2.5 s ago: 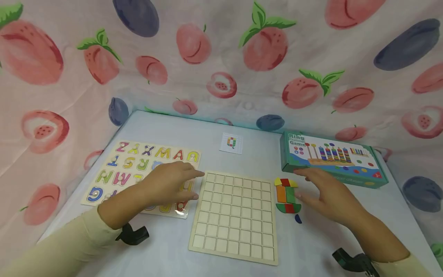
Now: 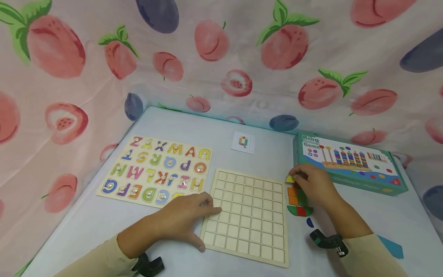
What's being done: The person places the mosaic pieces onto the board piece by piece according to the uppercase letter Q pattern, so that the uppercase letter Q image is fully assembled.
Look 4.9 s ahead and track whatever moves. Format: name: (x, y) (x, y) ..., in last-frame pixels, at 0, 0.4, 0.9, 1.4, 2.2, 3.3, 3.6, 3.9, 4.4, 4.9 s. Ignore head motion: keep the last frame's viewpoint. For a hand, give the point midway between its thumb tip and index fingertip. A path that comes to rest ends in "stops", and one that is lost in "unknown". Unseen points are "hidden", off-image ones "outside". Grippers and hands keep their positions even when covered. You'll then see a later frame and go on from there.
yellow quarter-circle mosaic piece: (290, 179) (285, 177) (269, 175) (242, 182) (237, 189) stops
right hand: (292, 175) (288, 171) (272, 170) (245, 178) (239, 187) (268, 186) (282, 186) (298, 183) stops

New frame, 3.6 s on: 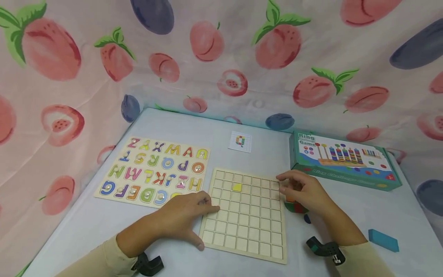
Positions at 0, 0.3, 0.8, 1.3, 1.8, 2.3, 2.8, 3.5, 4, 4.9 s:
red square mosaic piece: (294, 182) (294, 182) (294, 182) (295, 181) (295, 180) (291, 178) (280, 178) (250, 187) (247, 188) (246, 188)
right hand: (279, 184) (294, 180) (295, 180) (296, 180) (298, 177) (295, 175) (283, 174) (254, 183) (251, 186) (250, 188)

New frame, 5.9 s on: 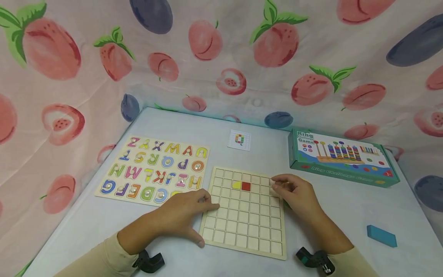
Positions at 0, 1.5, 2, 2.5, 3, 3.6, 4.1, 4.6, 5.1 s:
yellow quarter-circle mosaic piece: (302, 181) (302, 181) (303, 181) (304, 180) (301, 180) (286, 175) (266, 180) (257, 186) (254, 188)
right hand: (273, 182) (303, 178) (304, 180) (304, 178) (302, 177) (288, 172) (268, 176) (259, 183) (257, 185)

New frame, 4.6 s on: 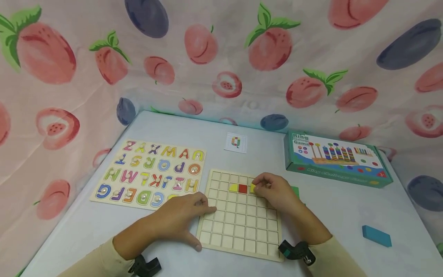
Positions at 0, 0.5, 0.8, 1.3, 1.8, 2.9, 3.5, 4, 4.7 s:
right hand: (255, 185) (253, 187) (253, 188) (252, 189) (255, 189) (288, 184) (295, 187) (295, 188) (297, 183)

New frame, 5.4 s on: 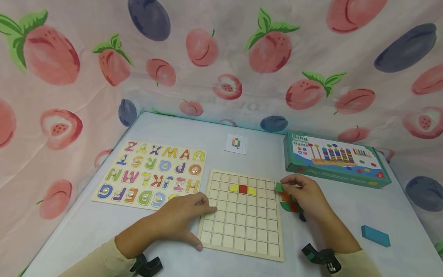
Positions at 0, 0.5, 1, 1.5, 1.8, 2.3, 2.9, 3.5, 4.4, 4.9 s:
green square mosaic piece: (280, 187) (262, 190) (252, 198) stops
green square mosaic piece: (295, 198) (295, 198) (295, 198) (295, 198) (295, 198) (295, 198) (295, 198) (296, 197) (295, 193) (275, 196)
right hand: (283, 183) (266, 186) (255, 193) (253, 198) (254, 198) (268, 197) (298, 193) (298, 196) (297, 189) (278, 191)

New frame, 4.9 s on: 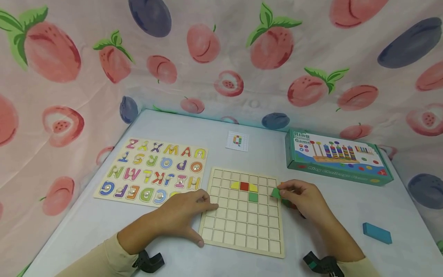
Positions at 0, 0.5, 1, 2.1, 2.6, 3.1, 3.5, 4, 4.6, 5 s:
green square mosaic piece: (276, 193) (258, 204) (253, 207) (253, 207) (253, 207) (253, 207) (253, 207) (253, 207) hidden hidden
orange square mosaic piece: (285, 186) (285, 186) (285, 186) (285, 186) (287, 185) (284, 181) (266, 177) (241, 186) (234, 193) (233, 194)
right hand: (280, 189) (261, 200) (255, 204) (287, 183) (289, 182) (288, 178) (271, 172) (245, 184) (238, 190) (238, 192)

